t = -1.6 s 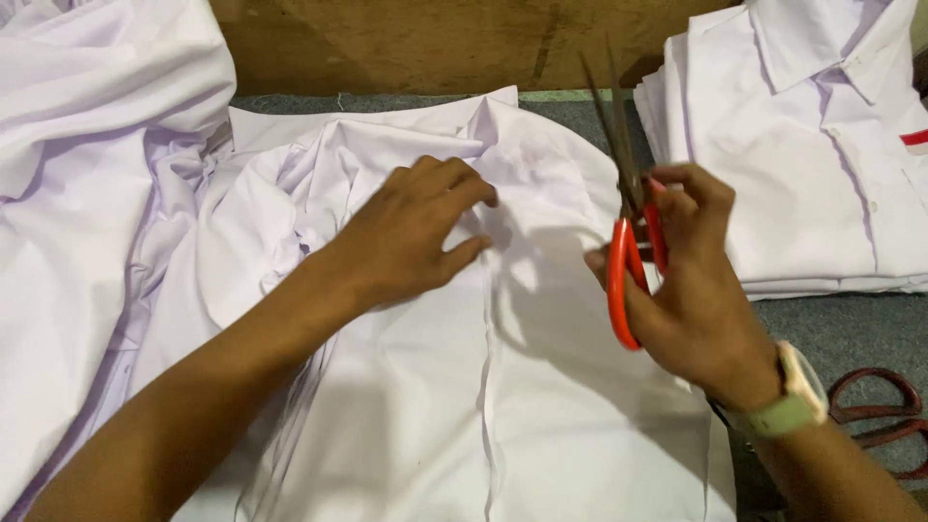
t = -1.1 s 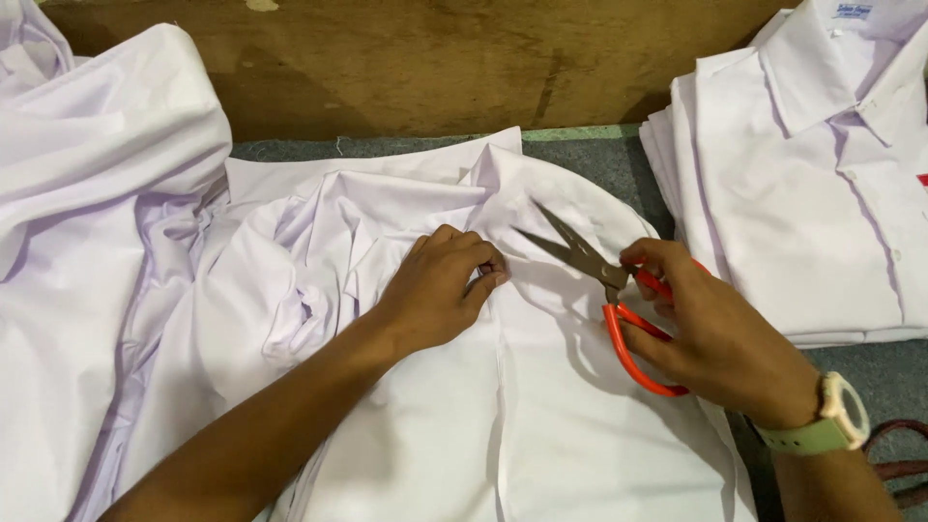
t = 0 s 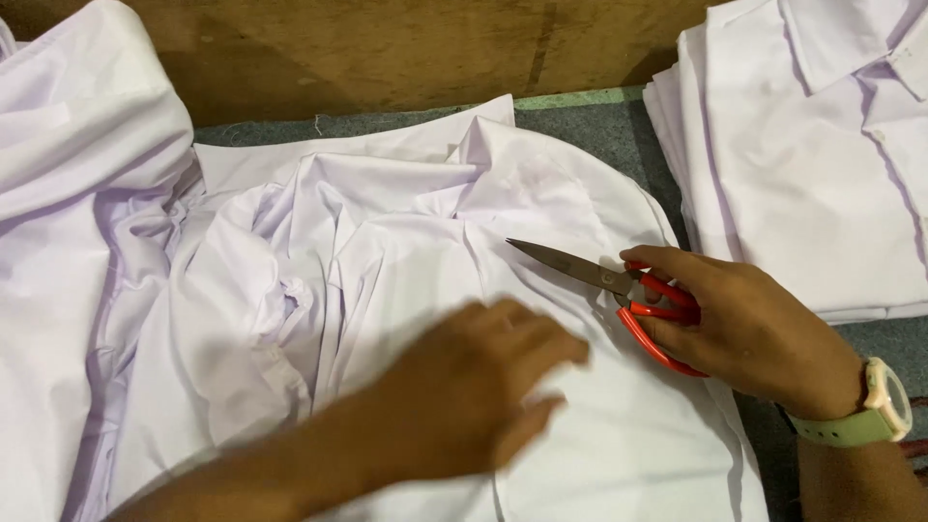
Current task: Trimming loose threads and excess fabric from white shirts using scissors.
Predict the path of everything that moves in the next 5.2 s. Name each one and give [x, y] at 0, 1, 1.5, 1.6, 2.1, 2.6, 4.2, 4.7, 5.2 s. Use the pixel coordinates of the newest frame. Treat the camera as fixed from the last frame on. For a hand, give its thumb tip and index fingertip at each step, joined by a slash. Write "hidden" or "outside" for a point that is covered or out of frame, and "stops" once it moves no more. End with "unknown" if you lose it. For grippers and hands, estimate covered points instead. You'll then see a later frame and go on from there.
scissors with bright red handles: [615, 283] [619, 326] [613, 341] [613, 341] [604, 343] [595, 338] [594, 347] [600, 349] [621, 255]
unfolded white shirt: [428, 334] [422, 341] [417, 353] [416, 353] [422, 348] [431, 350] [414, 330] [415, 351] [398, 352]
left hand: [558, 411]/[585, 364] [481, 328]/[481, 318] [475, 296]/[467, 305] [473, 317]/[474, 310] [472, 308]/[480, 318] [479, 304]/[478, 312] [495, 429]/[519, 440] outside outside
right hand: [646, 320]/[628, 260] [648, 361]/[620, 302] [642, 373]/[609, 317] [640, 374]/[607, 317] [657, 386]/[602, 318] [616, 363]/[597, 309] [630, 385]/[601, 335] [631, 384]/[607, 332] [641, 306]/[640, 240]

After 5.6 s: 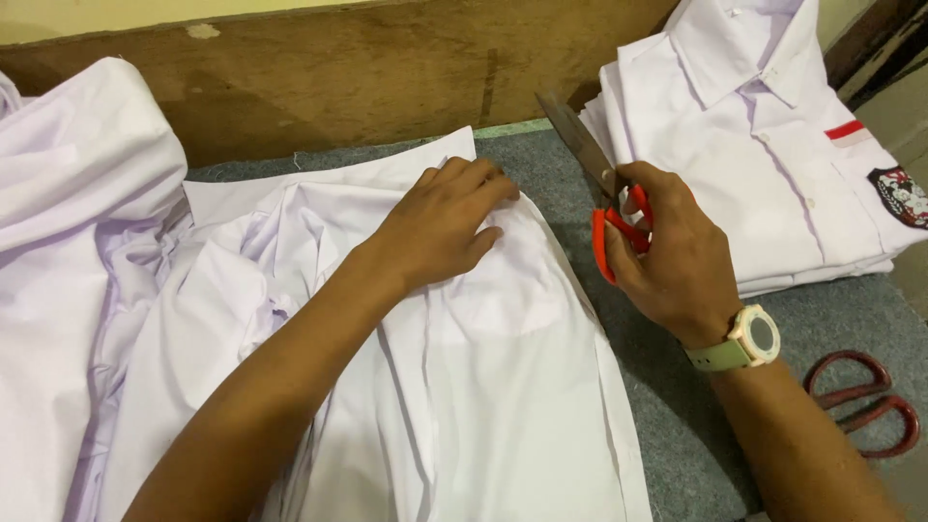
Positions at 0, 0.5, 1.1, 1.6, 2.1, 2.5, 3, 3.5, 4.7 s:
scissors with bright red handles: [609, 188] [588, 238] [609, 273] [612, 272] [611, 265] [603, 264] [597, 262] [594, 263] [586, 259]
unfolded white shirt: [392, 348] [391, 330] stops
left hand: [494, 234]/[510, 204] [492, 197]/[504, 196] [515, 213]/[520, 215] [507, 201]/[516, 211] [504, 203]/[514, 211] [508, 202]/[514, 212] [508, 202]/[513, 213] [506, 203]/[511, 215] [518, 214]/[514, 213]
right hand: [612, 232]/[618, 179] [607, 279]/[598, 228] [626, 309]/[613, 261] [627, 304]/[613, 261] [627, 301]/[615, 258] [622, 297]/[610, 256] [613, 296]/[601, 257] [612, 296]/[599, 255] [606, 297]/[593, 245]

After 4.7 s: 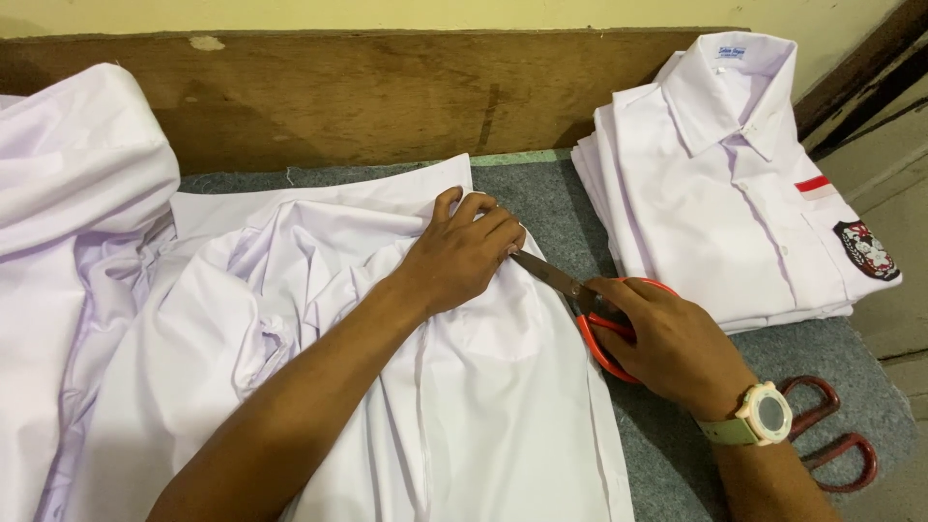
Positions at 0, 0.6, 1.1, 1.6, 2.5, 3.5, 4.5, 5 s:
scissors with bright red handles: [580, 294] [578, 294] [575, 293] [573, 280] [558, 276] [552, 273] [548, 270] [533, 257]
left hand: [515, 247]/[511, 245] [516, 246]/[507, 248] [510, 227]/[508, 233] [487, 202]/[492, 208] [492, 208]/[497, 214] stops
right hand: [599, 333]/[587, 281] [595, 333]/[587, 281] [594, 331]/[583, 278] [582, 317]/[583, 266] [565, 312]/[566, 263] [565, 309]/[562, 261] [558, 307]/[558, 257] [539, 293]/[542, 245]

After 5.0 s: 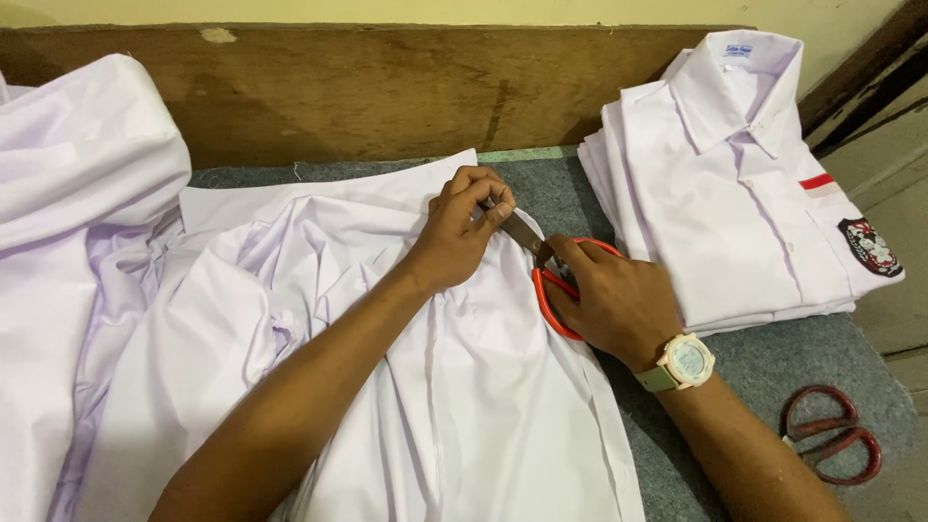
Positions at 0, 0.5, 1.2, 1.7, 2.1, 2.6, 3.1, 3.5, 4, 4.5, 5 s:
scissors with bright red handles: [542, 252] [554, 256] [596, 243] [579, 258] [576, 266] [575, 280] [575, 285] [573, 283] [572, 282] [567, 281] [558, 272]
left hand: [507, 202]/[508, 210] [479, 167]/[483, 170] [595, 338]/[631, 308] [493, 215]/[509, 193] [497, 216]/[504, 212] [500, 210]/[501, 213] [495, 211]/[498, 204] [493, 219]/[495, 217] [494, 209]/[491, 211] [498, 211]/[492, 214] [501, 213]/[492, 216]
right hand: [548, 288]/[551, 240] [560, 291]/[561, 241] [598, 283]/[610, 238] [581, 291]/[592, 246] [584, 310]/[590, 259] [587, 323]/[586, 267] [583, 324]/[584, 270] [583, 323]/[585, 269] [579, 323]/[582, 272] [573, 318]/[577, 269] [563, 311]/[570, 262]

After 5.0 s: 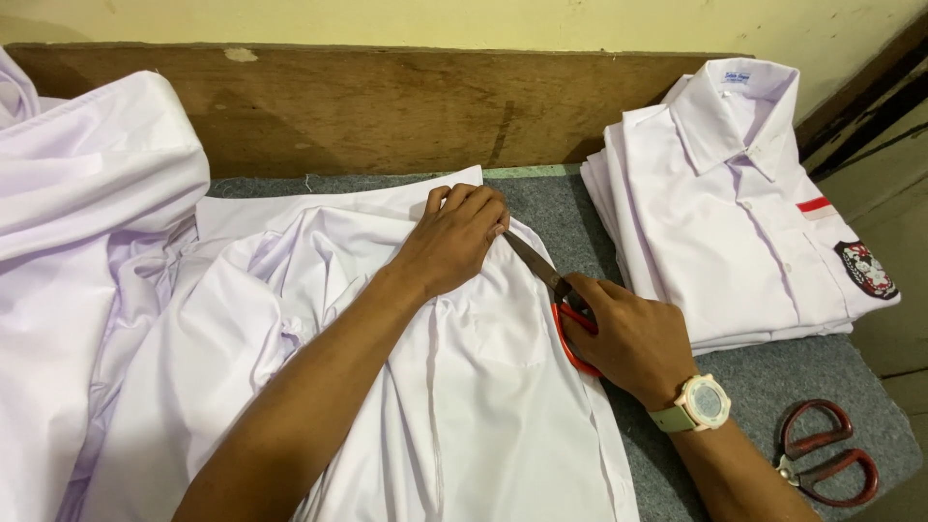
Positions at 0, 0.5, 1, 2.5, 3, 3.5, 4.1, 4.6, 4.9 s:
scissors with bright red handles: [558, 286] [557, 286] [554, 284] [571, 264] [571, 266] [593, 258] [578, 313] [605, 284] [598, 267]
left hand: [504, 227]/[495, 230] [506, 226]/[496, 229] [503, 224]/[496, 228] [600, 411]/[636, 419] [554, 399]/[563, 385] [476, 226]/[457, 196] [486, 281]/[485, 201] [471, 229]/[451, 184] [419, 158]/[413, 150]
right hand: [563, 324]/[570, 276] [561, 321]/[567, 274] [560, 317]/[562, 274] [575, 299]/[588, 260] [573, 300]/[584, 251] [586, 291]/[607, 248] [572, 326]/[588, 302] [569, 306]/[617, 267] [555, 298]/[608, 254]

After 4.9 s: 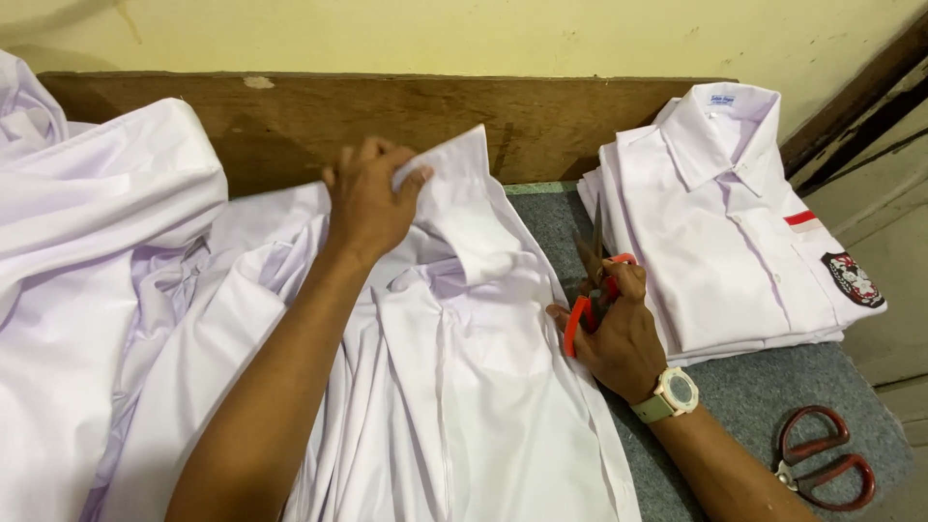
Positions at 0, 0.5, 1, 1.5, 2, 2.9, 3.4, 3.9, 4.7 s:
scissors with bright red handles: [596, 276] [598, 276] [571, 317] [562, 322] [507, 382] [439, 294] [408, 317] stops
unfolded white shirt: [400, 362] [399, 355] [397, 356] [398, 359] [400, 363] [355, 405] [337, 416] stops
left hand: [423, 174]/[417, 167] [420, 144]/[413, 149] [392, 143]/[392, 140] [419, 141]/[421, 66] [486, 217]/[446, 123] [335, 273]/[324, 219] [317, 317]/[298, 260] [312, 313]/[298, 264] [277, 290]/[281, 291]
right hand: [555, 306]/[605, 264] [577, 304]/[614, 255] [539, 354]/[577, 295] [534, 369]/[568, 305] [516, 419]/[503, 363] [462, 318]/[442, 285] [425, 339]/[409, 303] stops

